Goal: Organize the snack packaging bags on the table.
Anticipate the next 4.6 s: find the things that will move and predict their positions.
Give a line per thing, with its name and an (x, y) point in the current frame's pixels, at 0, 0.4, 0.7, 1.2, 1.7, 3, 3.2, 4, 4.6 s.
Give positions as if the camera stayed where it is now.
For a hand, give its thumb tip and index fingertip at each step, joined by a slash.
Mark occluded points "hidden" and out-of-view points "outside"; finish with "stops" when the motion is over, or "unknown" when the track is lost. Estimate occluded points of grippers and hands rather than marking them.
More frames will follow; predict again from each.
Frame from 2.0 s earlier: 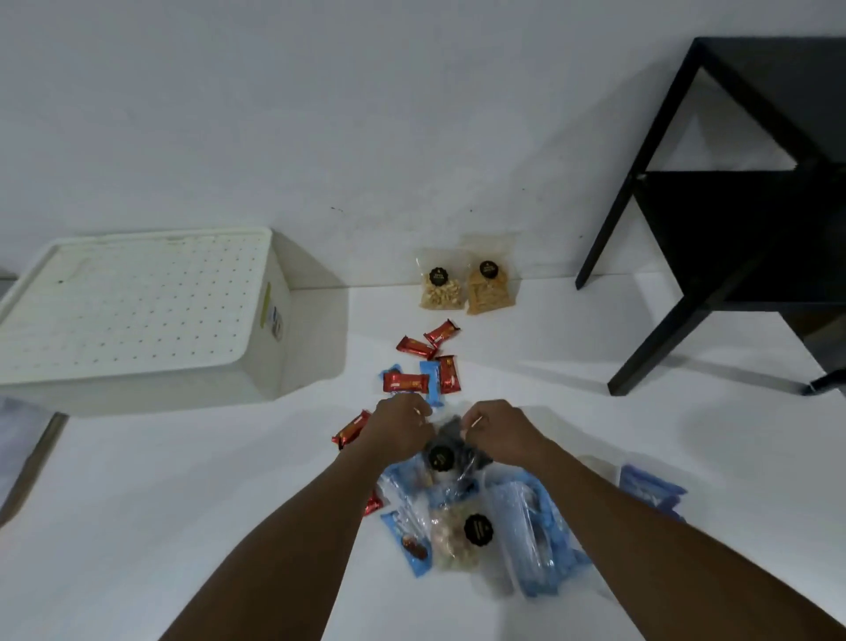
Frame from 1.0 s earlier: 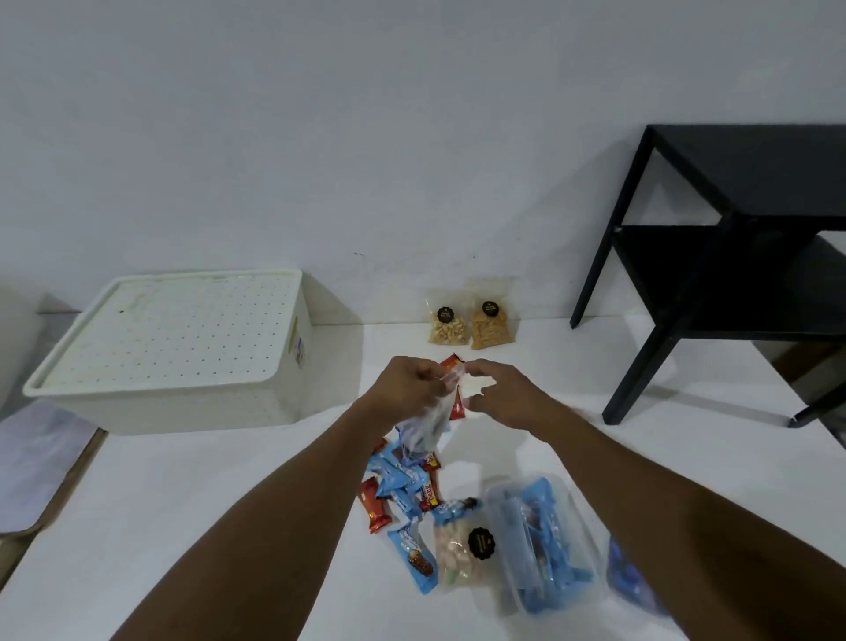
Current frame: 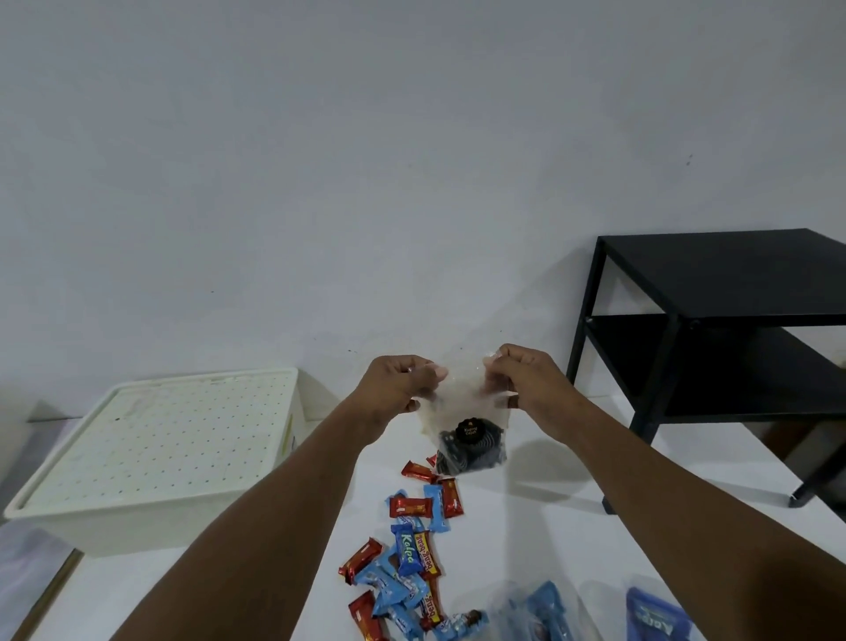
clear bag of dark snacks: (465, 426) (474, 421) (457, 417) (452, 416) (461, 438) (452, 423) (432, 422) (412, 388) (415, 414)
left hand: (445, 372)/(442, 379) (443, 359)/(439, 367) (442, 354)/(435, 365) (430, 352)/(428, 363) (444, 373)/(447, 396) (436, 405)/(440, 410) (411, 404)/(402, 396) (401, 423)/(393, 408) (429, 601)/(432, 595)
right hand: (485, 359)/(491, 374) (477, 346)/(481, 363) (465, 352)/(469, 365) (484, 348)/(472, 362) (480, 362)/(473, 382) (474, 397)/(487, 382) (455, 421)/(455, 411) (441, 399)/(436, 393) (459, 587)/(459, 587)

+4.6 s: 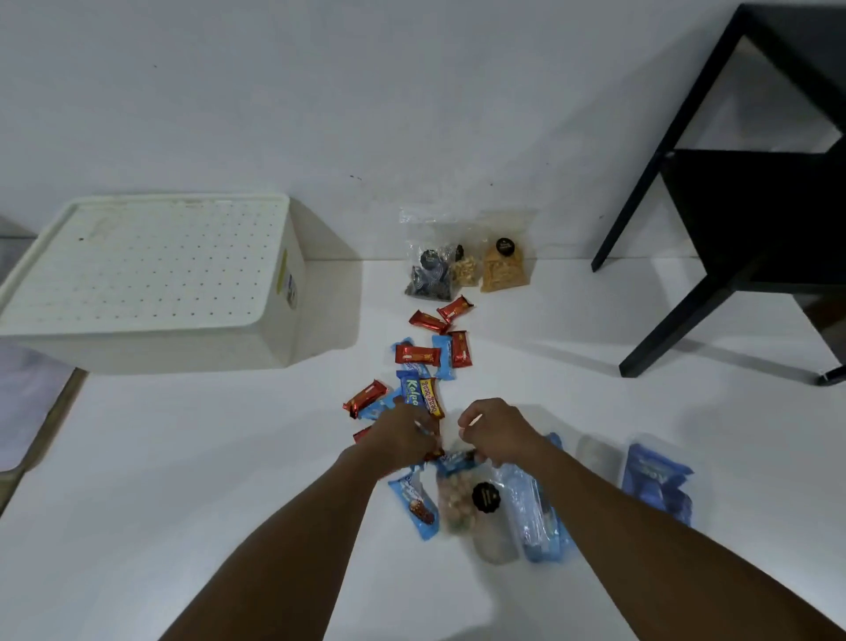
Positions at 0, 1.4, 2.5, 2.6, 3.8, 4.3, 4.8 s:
clear bag of pastel snacks: (476, 506) (492, 341) (496, 302) (502, 304) (515, 339) (512, 331) (522, 304)
left hand: (432, 442)/(435, 437) (487, 307)/(480, 311) (483, 243)/(478, 263) (488, 248)/(476, 273) (477, 272)/(483, 292) (488, 277)/(495, 296) (490, 268)/(502, 276)
right hand: (463, 433)/(462, 433) (505, 311)/(513, 315) (523, 253)/(532, 266) (528, 256)/(537, 266) (508, 281)/(512, 276) (518, 250)/(515, 248) (535, 267)/(518, 234)

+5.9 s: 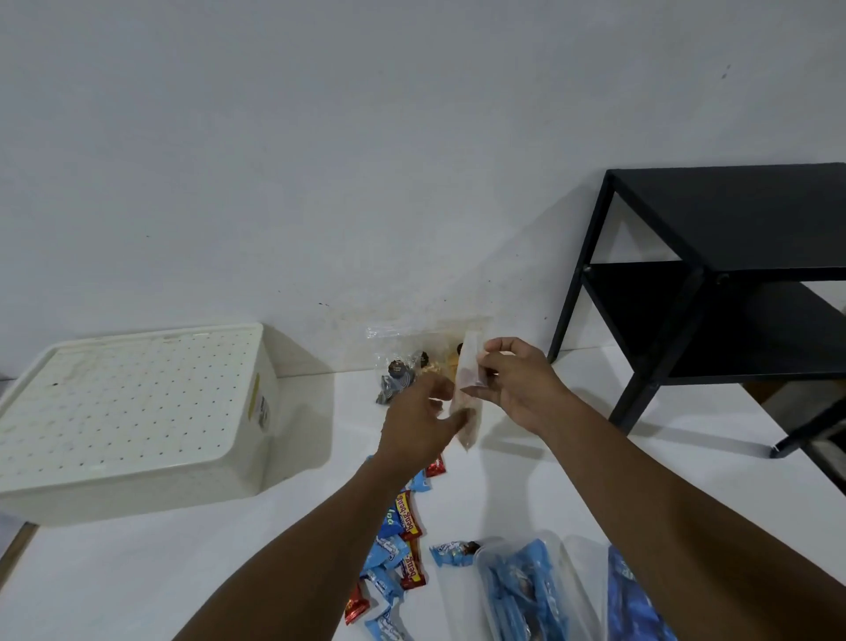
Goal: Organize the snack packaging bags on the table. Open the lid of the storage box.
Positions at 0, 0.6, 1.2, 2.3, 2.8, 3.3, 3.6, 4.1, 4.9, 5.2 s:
clear bag of pastel snacks: (467, 394) (462, 367) (465, 376) stops
white perforated box lid: (122, 403) (122, 403) (122, 403) (122, 403) (122, 403) (122, 403) (154, 403) (158, 388) (157, 571) outside
left hand: (470, 411)/(455, 389) (432, 372)/(431, 350) (446, 376)/(444, 366) (292, 463)/(270, 422) (80, 500)/(67, 464) (39, 474)/(23, 448) (48, 465)/(22, 431) (1, 440)/outside outside outside
right hand: (480, 366)/(481, 351) (477, 371)/(472, 361) (475, 356)/(468, 349) (332, 420)/(328, 407) (181, 447)/(197, 420) (150, 445)/(199, 402) (165, 448)/(212, 401) (151, 407)/(194, 379) outside outside

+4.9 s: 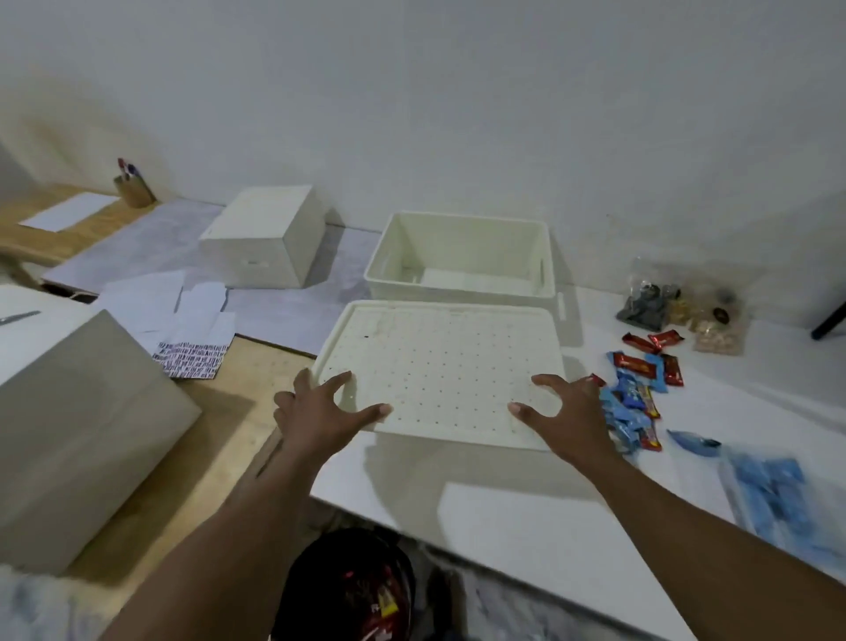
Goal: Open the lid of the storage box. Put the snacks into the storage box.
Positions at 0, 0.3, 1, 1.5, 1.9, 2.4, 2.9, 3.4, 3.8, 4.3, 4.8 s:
clear bag of dark snacks: (648, 296) (648, 296) (648, 296) (648, 296) (648, 296) (650, 306) (655, 312) (586, 249) (491, 231) (475, 261) (474, 263)
clear bag of pastel snacks: (720, 322) (720, 322) (720, 322) (720, 322) (720, 322) (721, 326) (713, 327) (650, 243) (531, 219) (506, 266) (507, 262)
white perforated box lid: (443, 370) (438, 451) (450, 454) stops
left hand: (389, 405)/(348, 375) (378, 487)/(342, 457) (429, 412)/(414, 396) (615, 335)/(603, 319) (657, 310)/(648, 293) (658, 301)/(657, 290) (648, 304)/(663, 293) (584, 242)/(591, 228) (484, 223)/(488, 213) (464, 254)/(474, 244) (485, 239)/(490, 226)
right hand: (512, 407)/(532, 384) (497, 480)/(519, 458) (530, 407)/(546, 392) (717, 361)/(726, 353) (761, 327)/(759, 312) (727, 310)/(718, 297) (735, 317)/(728, 307) (668, 228)/(655, 217) (545, 206)/(535, 193) (519, 247)/(503, 246) (551, 220)/(545, 215)

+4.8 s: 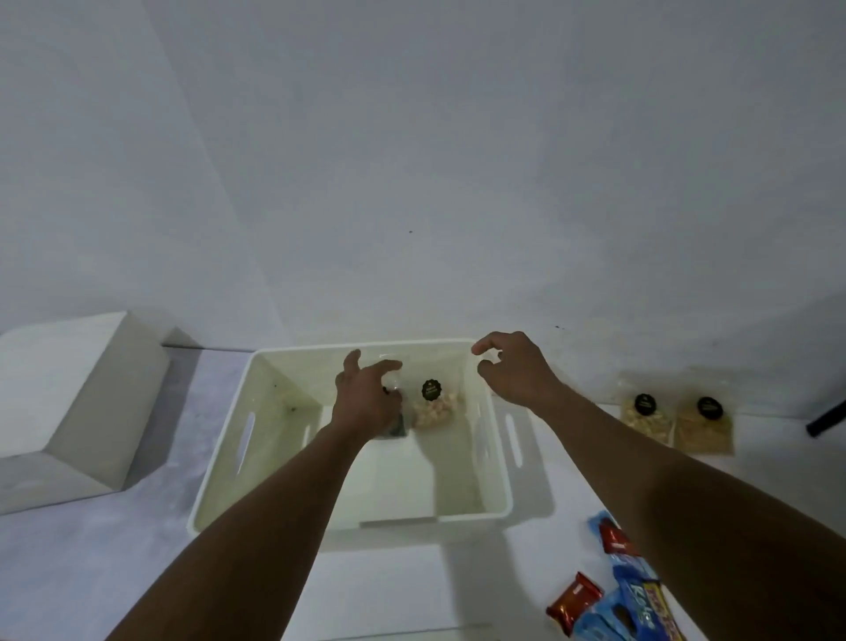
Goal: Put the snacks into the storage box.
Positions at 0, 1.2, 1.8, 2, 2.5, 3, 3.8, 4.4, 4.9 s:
clear bag of pale yellow snacks: (646, 414) (639, 423) (492, 380) (390, 395) (381, 423) (372, 435) stops
clear bag of orange snacks: (706, 419) (707, 428) (576, 366) (464, 377) (430, 418) (432, 419) (438, 423) stops
left hand: (394, 392)/(399, 365) (637, 430)/(665, 409) (498, 397)/(518, 370) (389, 412)/(403, 384) (356, 430)/(378, 411) (369, 403)/(374, 386) outside outside outside
right hand: (486, 364)/(475, 352) (714, 426)/(705, 410) (590, 369)/(578, 348) (469, 381)/(461, 362) (431, 417)/(417, 407) (442, 406)/(440, 396) outside outside outside

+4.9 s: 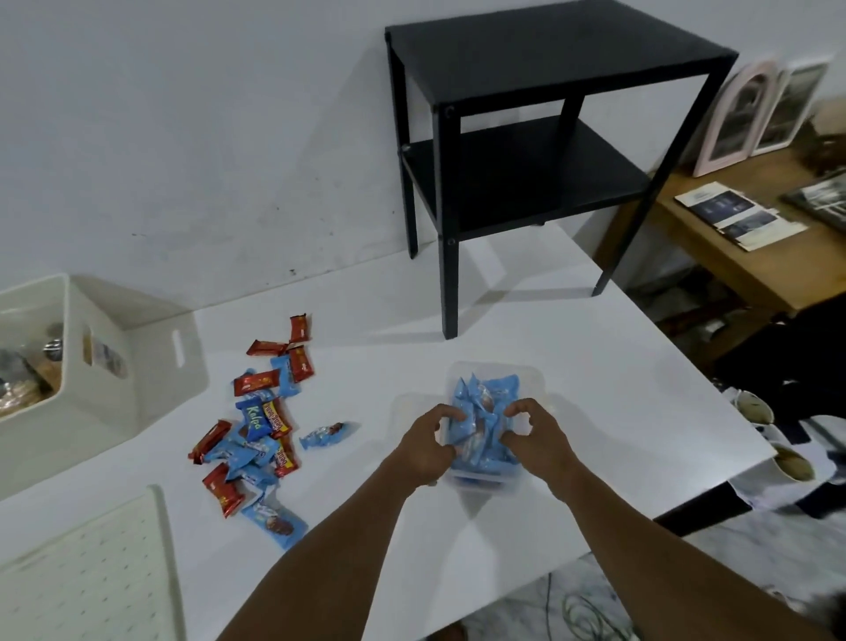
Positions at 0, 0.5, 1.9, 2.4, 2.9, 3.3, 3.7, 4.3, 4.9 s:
clear tub of light blue packets: (484, 423) (381, 375) outside outside stops
clear tub of dark blue packets: (484, 469) (384, 427) outside outside outside stops
bunch of light blue and red snack packets: (233, 459) (233, 459) (233, 459) (233, 459) (233, 459) (250, 454) (253, 445) (275, 442) (74, 350)
bunch of red and blue snack packets: (264, 394) (264, 394) (264, 394) (264, 394) (264, 394) (268, 392) (289, 390) (291, 387) (114, 312)
left hand: (455, 446)/(466, 420) (366, 414)/(363, 376) outside outside (143, 396)/(145, 374) (268, 465)/(236, 415) (268, 445)/(231, 409) (262, 443)/(252, 429) (47, 365)/(30, 345)
right hand: (507, 436)/(506, 419) (395, 376)/(399, 358) outside outside (206, 383)/(205, 362) (245, 415)/(241, 374) (275, 413)/(271, 385) (289, 391)/(278, 384) (106, 318)/(85, 307)

